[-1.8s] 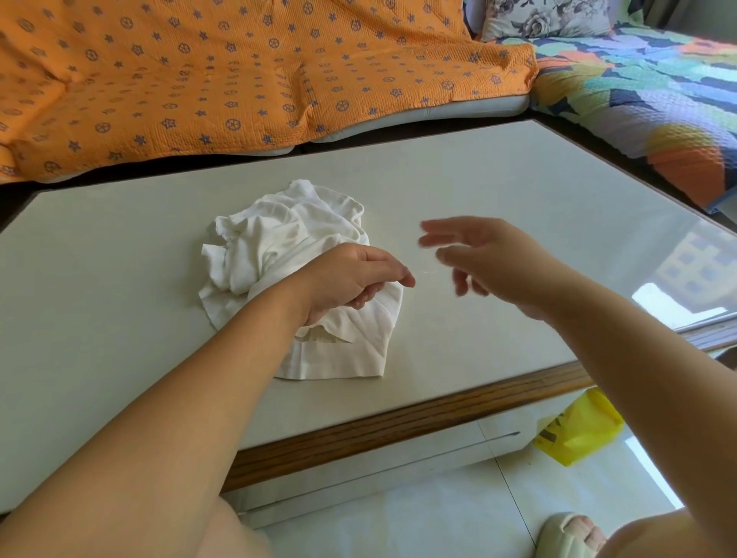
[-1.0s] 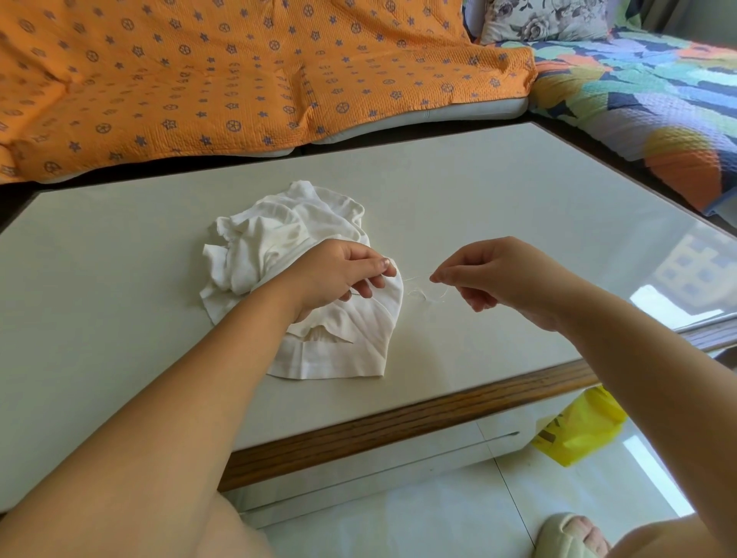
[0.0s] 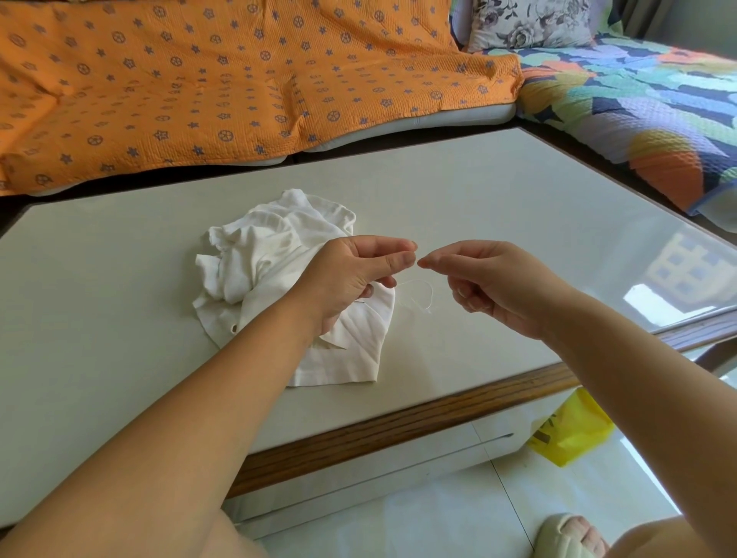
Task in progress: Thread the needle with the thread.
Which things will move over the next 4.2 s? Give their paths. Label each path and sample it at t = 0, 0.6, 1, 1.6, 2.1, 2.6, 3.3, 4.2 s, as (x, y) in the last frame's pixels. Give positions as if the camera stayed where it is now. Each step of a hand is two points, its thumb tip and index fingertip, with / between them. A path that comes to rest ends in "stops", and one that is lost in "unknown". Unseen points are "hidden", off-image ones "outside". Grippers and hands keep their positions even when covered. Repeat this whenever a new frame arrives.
white sewing thread: (427, 301) (424, 311) (422, 313) (437, 289) (403, 308) (419, 280) (459, 279) (435, 309)
metal sewing needle: hidden (356, 298) (356, 298) (356, 298) (356, 298) (356, 298) (356, 298) (396, 259)
left hand: (415, 258)/(416, 249) (409, 246)/(410, 248) (411, 250)/(415, 249) (431, 301)/(448, 293) (374, 295)/(381, 306) (333, 286)/(331, 294) (309, 237)/(320, 231) (385, 261)/(389, 258)
right hand: (433, 262)/(420, 268) (455, 233)/(450, 220) (422, 266)/(410, 270) (441, 250)/(424, 250) (480, 252)/(471, 260) (495, 253)/(483, 261) (477, 254)/(468, 261) (455, 259)/(452, 269)

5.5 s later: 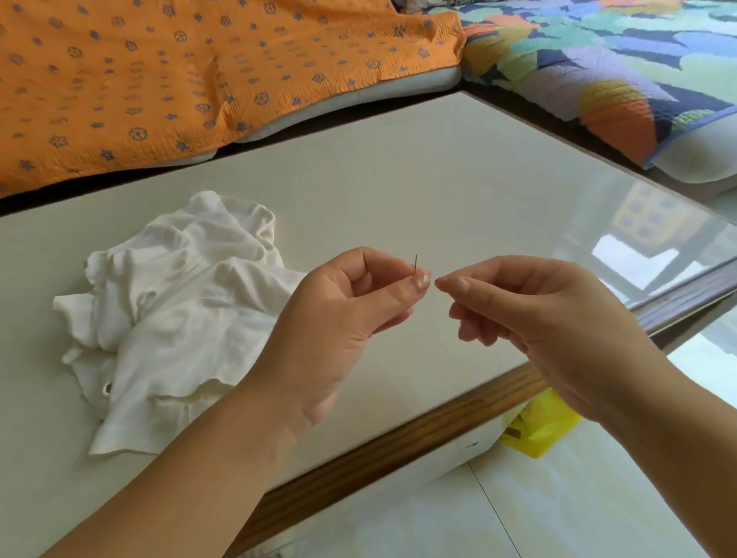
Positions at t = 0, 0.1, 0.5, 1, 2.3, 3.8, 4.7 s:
white sewing thread: (436, 284) (437, 285) (432, 287) (425, 285) (412, 296) (411, 285) (412, 286)
metal sewing needle: (416, 268) (411, 262) (410, 273) (407, 287) (394, 284) stops
left hand: (424, 284)/(418, 279) (420, 282)/(415, 276) (419, 296)/(420, 270) (419, 307)/(428, 303) (410, 303)/(424, 297) (416, 305)/(424, 299) (417, 307)/(427, 299)
right hand: (450, 283)/(439, 299) (446, 282)/(442, 301) (437, 285)/(437, 302) (434, 289)/(426, 295) (418, 303)/(409, 311) (414, 296)/(411, 300) (414, 297)/(412, 301)

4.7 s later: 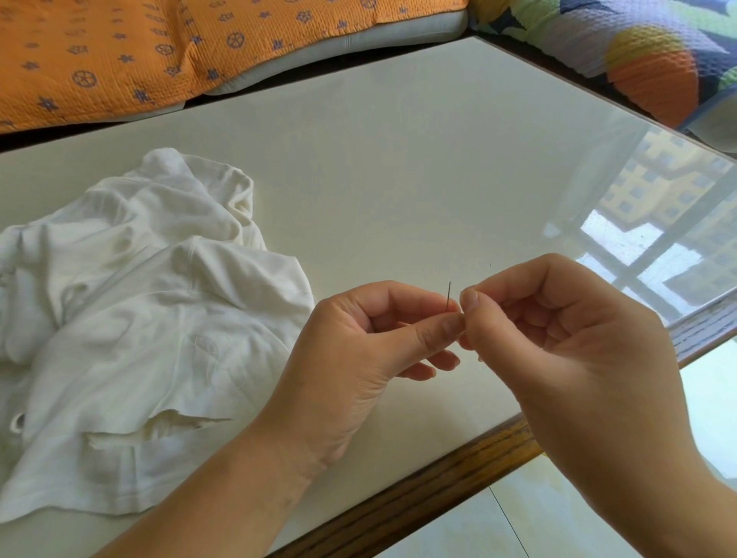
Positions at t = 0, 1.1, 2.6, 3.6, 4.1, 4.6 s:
white sewing thread: (461, 292) (452, 290) (450, 302) (462, 286) stops
metal sewing needle: (448, 299) (450, 305) (429, 285) (450, 298) stops
left hand: (470, 327)/(480, 311) (474, 329)/(478, 313) (448, 303)/(455, 293) (466, 333)/(475, 308) (469, 331)/(481, 310) (468, 332)/(483, 308)
right hand: (462, 308)/(462, 316) (445, 303)/(455, 314) (465, 320)/(438, 318) (482, 300)/(463, 303) stops

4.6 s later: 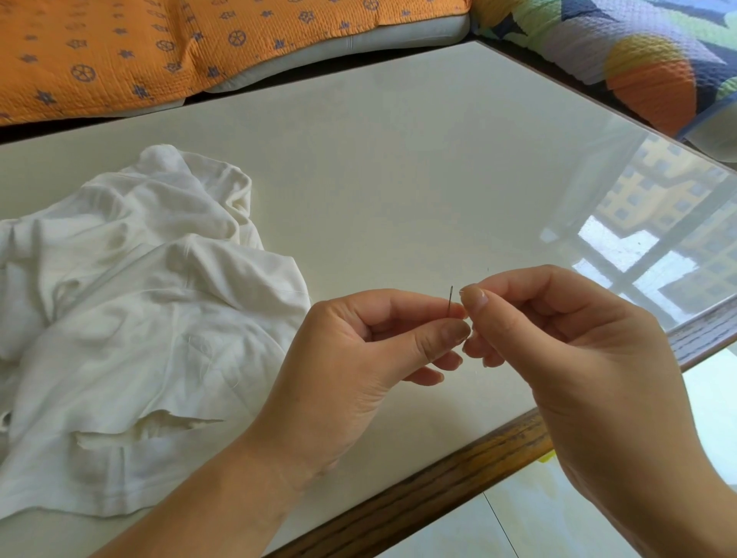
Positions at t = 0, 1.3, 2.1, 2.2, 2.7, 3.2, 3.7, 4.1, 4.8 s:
white sewing thread: (459, 290) (457, 291) (455, 294) (458, 295) (461, 297) (465, 297) (454, 306) (450, 309) (454, 283)
metal sewing needle: (449, 304) (452, 306) (451, 312) (454, 311) (456, 313) (453, 306) (440, 288) (441, 295) (437, 290)
left hand: (464, 337)/(480, 313) (465, 336)/(479, 318) (463, 338)/(479, 316) (463, 337)/(480, 315) (466, 337)/(483, 313) (464, 336)/(478, 322) (450, 320)/(464, 284) (448, 315)/(462, 301) (451, 323)/(464, 294)
right hand: (478, 305)/(462, 308) (467, 307)/(456, 309) (470, 319)/(445, 312) (474, 324)/(445, 313) (475, 327)/(447, 314) (481, 325)/(452, 320) (471, 329)/(443, 334) (463, 336)/(434, 341) (477, 301)/(454, 295)

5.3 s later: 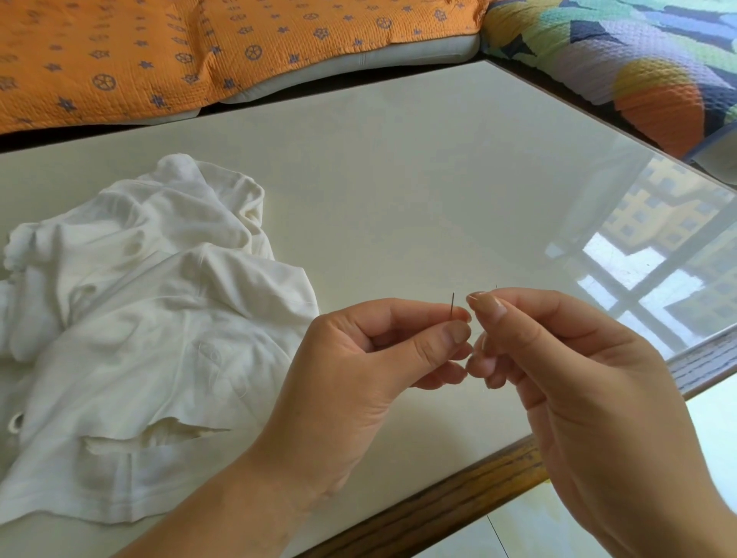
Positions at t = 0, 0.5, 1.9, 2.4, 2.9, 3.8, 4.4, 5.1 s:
metal sewing needle: (451, 308) (455, 313) (460, 318) stops

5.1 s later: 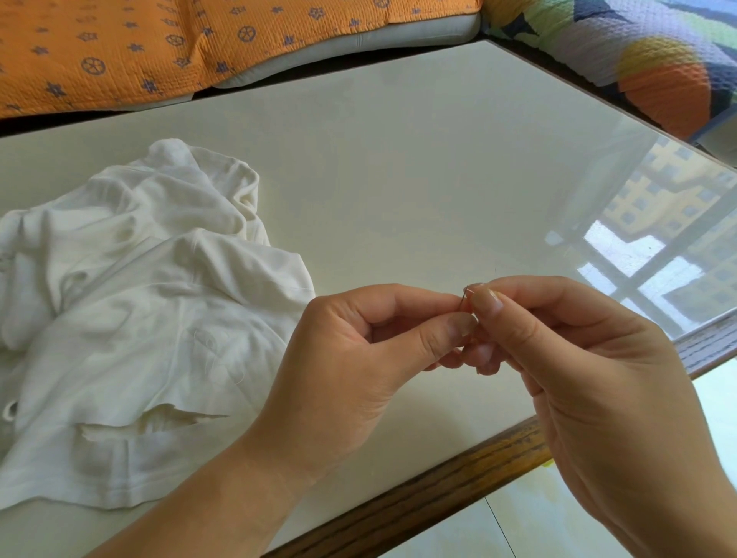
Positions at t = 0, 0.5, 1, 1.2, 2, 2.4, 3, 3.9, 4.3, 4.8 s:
white sewing thread: (470, 290) (469, 290) (470, 293) (471, 293) (474, 298) (476, 303) (474, 304) (456, 299) (453, 302) (466, 306)
metal sewing needle: (462, 303) (462, 304) (463, 306) (464, 307) (470, 316) (475, 321) (456, 346) (462, 335) (450, 344) (465, 321)
left hand: (467, 326)/(486, 305) (467, 329)/(484, 306) (467, 330)/(487, 308) (469, 331)/(489, 308) (473, 338)/(487, 319) (481, 345)/(493, 321) (461, 314)/(479, 298) (422, 299)/(447, 296) (428, 288)/(437, 285) (468, 331)/(480, 318)
right hand: (489, 320)/(462, 313) (487, 318)/(461, 312) (486, 320)/(463, 315) (489, 322)/(463, 313) (490, 337)/(458, 314) (494, 333)/(465, 322) (482, 327)/(450, 339) (484, 320)/(461, 329) (481, 331)/(455, 333) (483, 328)/(457, 326)

